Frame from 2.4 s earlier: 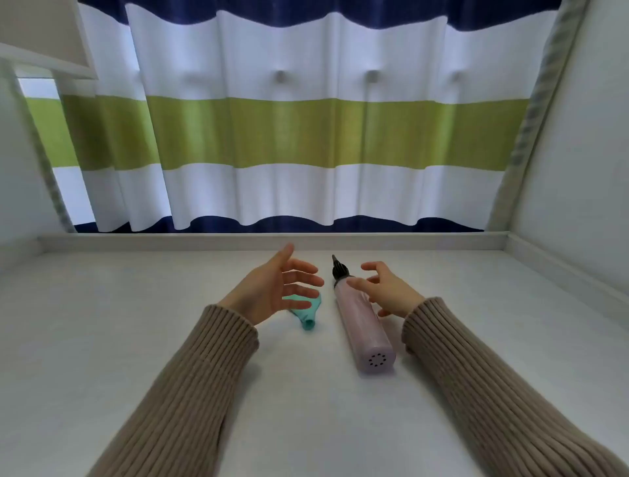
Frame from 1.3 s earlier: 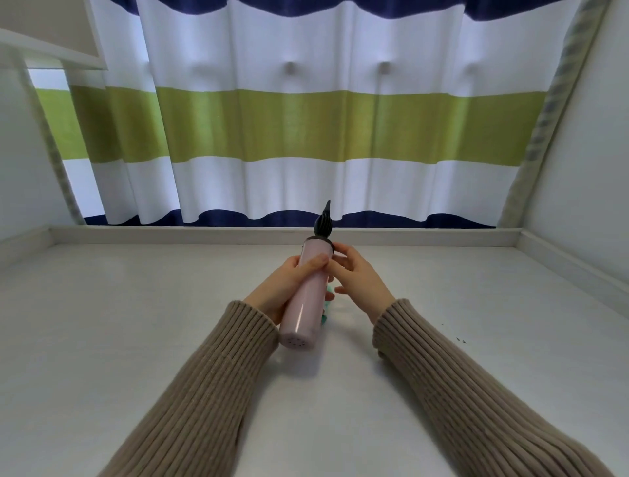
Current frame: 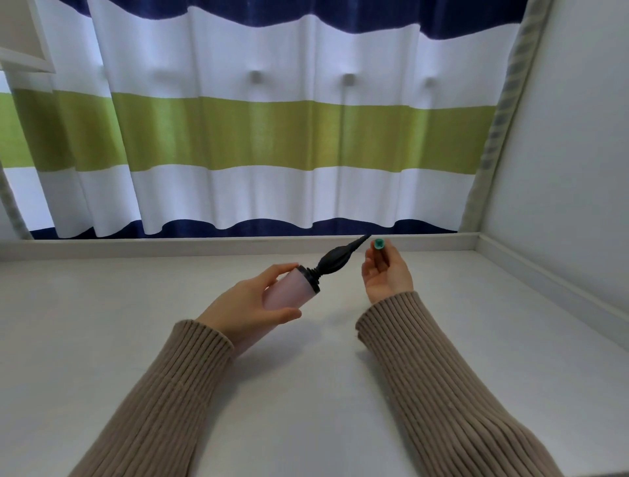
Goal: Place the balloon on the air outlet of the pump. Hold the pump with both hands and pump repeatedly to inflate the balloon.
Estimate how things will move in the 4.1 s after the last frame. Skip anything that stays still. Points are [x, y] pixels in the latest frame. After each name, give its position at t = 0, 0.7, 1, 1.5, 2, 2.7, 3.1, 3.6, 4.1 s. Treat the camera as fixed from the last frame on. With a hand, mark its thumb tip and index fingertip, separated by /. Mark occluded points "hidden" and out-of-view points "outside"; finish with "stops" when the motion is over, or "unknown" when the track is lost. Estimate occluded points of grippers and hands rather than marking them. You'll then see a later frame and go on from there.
pink hand pump with black nozzle: [289, 291] [294, 293] [294, 293] [301, 303] [303, 302] [303, 303] [311, 299] [282, 300] [287, 293]
teal balloon: [379, 245] [363, 240] [351, 242] [374, 255] [398, 269] [413, 287] [430, 287] [442, 279] [438, 269]
left hand: [300, 311]/[300, 264] [305, 310]/[304, 264] [305, 311]/[302, 264] [311, 324]/[314, 274] [314, 323]/[318, 275] [314, 324]/[319, 273] [300, 326]/[295, 292] [266, 319]/[254, 302] [271, 312]/[262, 293]
right hand: [377, 240]/[375, 244] [362, 237]/[361, 240] [356, 239]/[339, 250] [367, 234]/[369, 260] [385, 236]/[374, 254] [393, 231]/[390, 265] [406, 246]/[403, 265] [413, 250]/[411, 267] [405, 244]/[404, 262]

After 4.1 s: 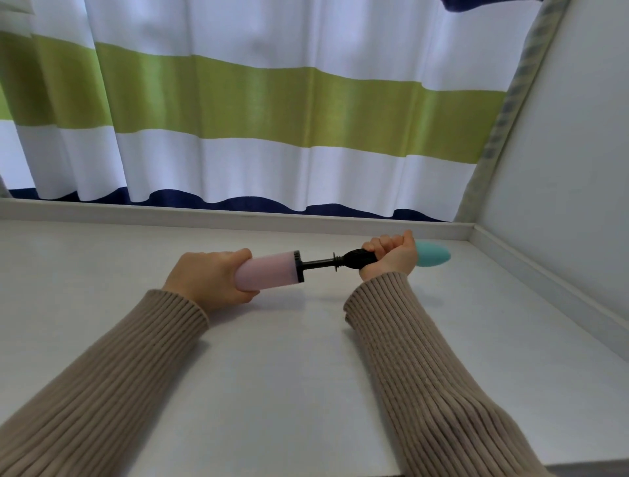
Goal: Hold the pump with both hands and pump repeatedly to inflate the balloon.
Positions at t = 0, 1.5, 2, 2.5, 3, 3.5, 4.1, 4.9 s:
pink hand pump with black nozzle: [274, 270] [296, 275] [281, 272] [271, 272] [278, 273] [294, 275] [301, 275] [279, 276]
teal balloon: [430, 254] [438, 261] [442, 265] [443, 265] [443, 265] [429, 261] [434, 263] [441, 266]
left hand: [257, 287]/[248, 268] [274, 294]/[263, 277] [261, 291]/[250, 273] [251, 291]/[240, 274] [259, 291]/[247, 274] [273, 293]/[262, 276] [279, 294]/[267, 277] [260, 295]/[248, 278]
right hand: [400, 228]/[397, 245] [412, 234]/[404, 253] [415, 238]/[408, 255] [415, 240]/[409, 256] [413, 239]/[406, 257] [399, 238]/[395, 254] [403, 239]/[398, 255] [409, 241]/[405, 258]

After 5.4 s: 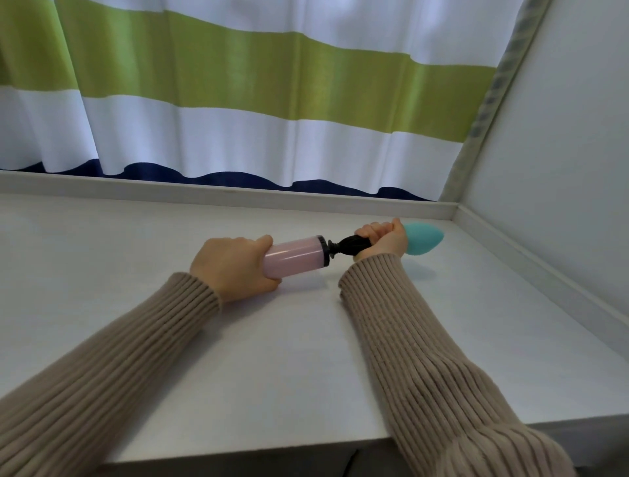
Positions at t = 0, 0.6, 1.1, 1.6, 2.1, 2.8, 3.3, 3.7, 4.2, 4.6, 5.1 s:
pink hand pump with black nozzle: [300, 256] [273, 256] [263, 252] [265, 255] [264, 255] [258, 249] [263, 251] [234, 224] [242, 230] [230, 238] [265, 246]
teal balloon: [422, 238] [440, 249] [422, 257] [423, 260] [426, 260] [419, 243] [423, 246] [437, 152] [412, 217] [416, 226] [406, 229]
left hand: [279, 276]/[265, 258] [237, 266]/[244, 244] [226, 262]/[232, 249] [229, 260]/[234, 254] [225, 258]/[230, 257] [219, 250]/[222, 253] [222, 253]/[226, 255] [211, 252]/[203, 234] [215, 243]/[214, 227] [200, 258]/[197, 234] [238, 269]/[232, 246]
right hand: [389, 216]/[387, 232] [412, 227]/[404, 236] [418, 217]/[401, 227] [419, 218]/[399, 223] [418, 212]/[404, 231] [395, 198]/[385, 201] [416, 206]/[400, 223] [405, 126]/[395, 152] [381, 181]/[370, 207] [385, 196]/[377, 216] [373, 206]/[369, 223]

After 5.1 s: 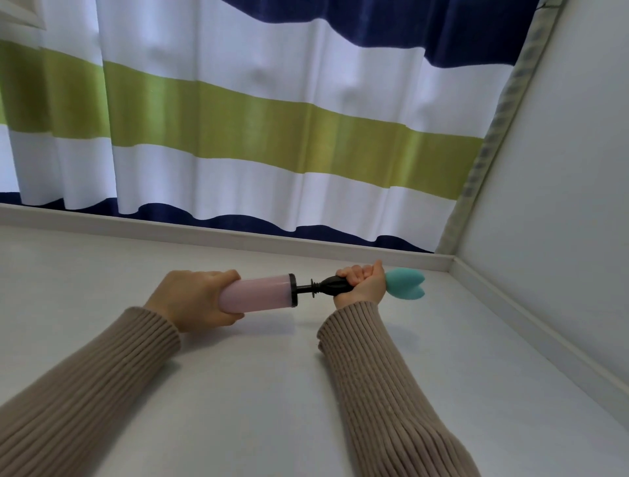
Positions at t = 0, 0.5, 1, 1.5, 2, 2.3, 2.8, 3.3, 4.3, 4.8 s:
pink hand pump with black nozzle: [268, 293] [288, 295] [297, 294] [278, 295] [254, 294] [280, 295] [293, 298] [295, 297] [260, 297] [255, 297]
teal balloon: [404, 283] [407, 284] [412, 279] [417, 281] [419, 287] [407, 281] [411, 288] [416, 288] [432, 294] [435, 293]
left hand: [240, 315]/[237, 291] [261, 316]/[254, 295] [271, 316]/[262, 296] [251, 314]/[244, 293] [227, 313]/[221, 289] [254, 316]/[247, 294] [266, 317]/[257, 296] [267, 318]/[259, 298] [229, 319]/[224, 295] [224, 319]/[219, 297]
right hand: [373, 258]/[369, 276] [371, 260]/[370, 276] [378, 259]/[375, 276] [384, 262]/[382, 277] [385, 267]/[381, 280] [376, 265]/[372, 280] [379, 267]/[374, 283] [384, 268]/[379, 283] [396, 272]/[396, 287] [396, 272]/[394, 286]

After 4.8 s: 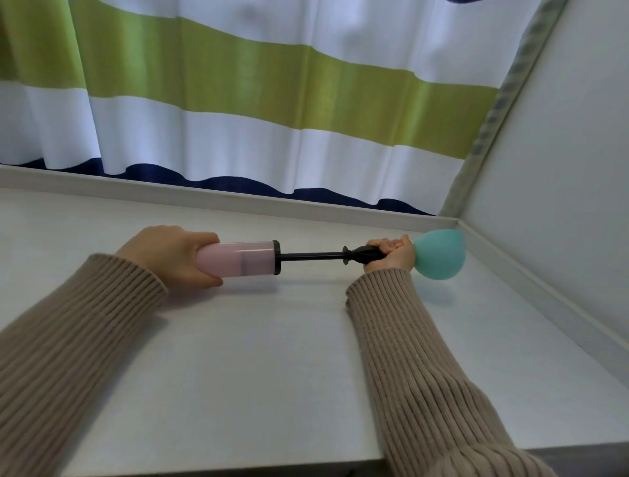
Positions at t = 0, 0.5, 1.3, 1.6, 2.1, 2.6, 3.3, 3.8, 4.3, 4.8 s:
pink hand pump with black nozzle: [251, 259] [278, 260] [249, 257] [307, 261] [302, 260] [274, 258] [299, 260] [265, 260] [268, 267] [306, 271]
left hand: [219, 280]/[213, 258] [248, 284]/[242, 262] [218, 278]/[212, 254] [277, 281]/[267, 260] [273, 282]/[264, 259] [245, 279]/[236, 257] [270, 281]/[261, 260] [233, 283]/[223, 258] [237, 289]/[225, 266] [279, 294]/[268, 275]
right hand: [399, 234]/[397, 247] [392, 231]/[391, 246] [401, 234]/[400, 247] [390, 234]/[392, 248] [391, 233]/[393, 246] [398, 235]/[399, 249] [392, 232]/[392, 247] [402, 232]/[400, 247] [392, 234]/[392, 249] [386, 236]/[392, 252]

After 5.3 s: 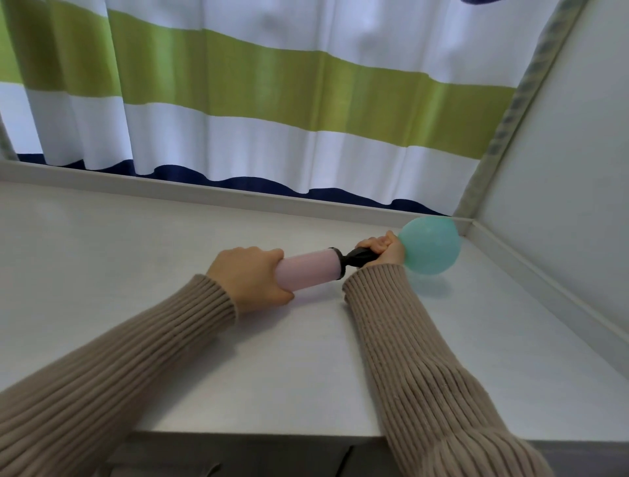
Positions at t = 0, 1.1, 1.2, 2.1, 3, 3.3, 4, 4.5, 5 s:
pink hand pump with black nozzle: [313, 268] [268, 254] [268, 253] [309, 254] [268, 253] [310, 255] [307, 253] [295, 255] [268, 254]
teal balloon: [429, 245] [464, 250] [464, 251] [440, 242] [464, 254] [441, 248] [442, 245] [453, 247] [455, 256]
left hand: [292, 293]/[279, 274] [239, 274]/[235, 251] [240, 274]/[235, 252] [283, 274]/[276, 254] [241, 272]/[237, 252] [282, 275]/[275, 255] [282, 275]/[275, 255] [267, 274]/[260, 255] [238, 275]/[232, 255]
right hand: [383, 229]/[389, 245] [414, 230]/[418, 243] [414, 231]/[417, 243] [391, 224]/[393, 239] [415, 231]/[413, 245] [390, 228]/[389, 242] [391, 225]/[389, 239] [402, 229]/[400, 242] [406, 233]/[404, 247]

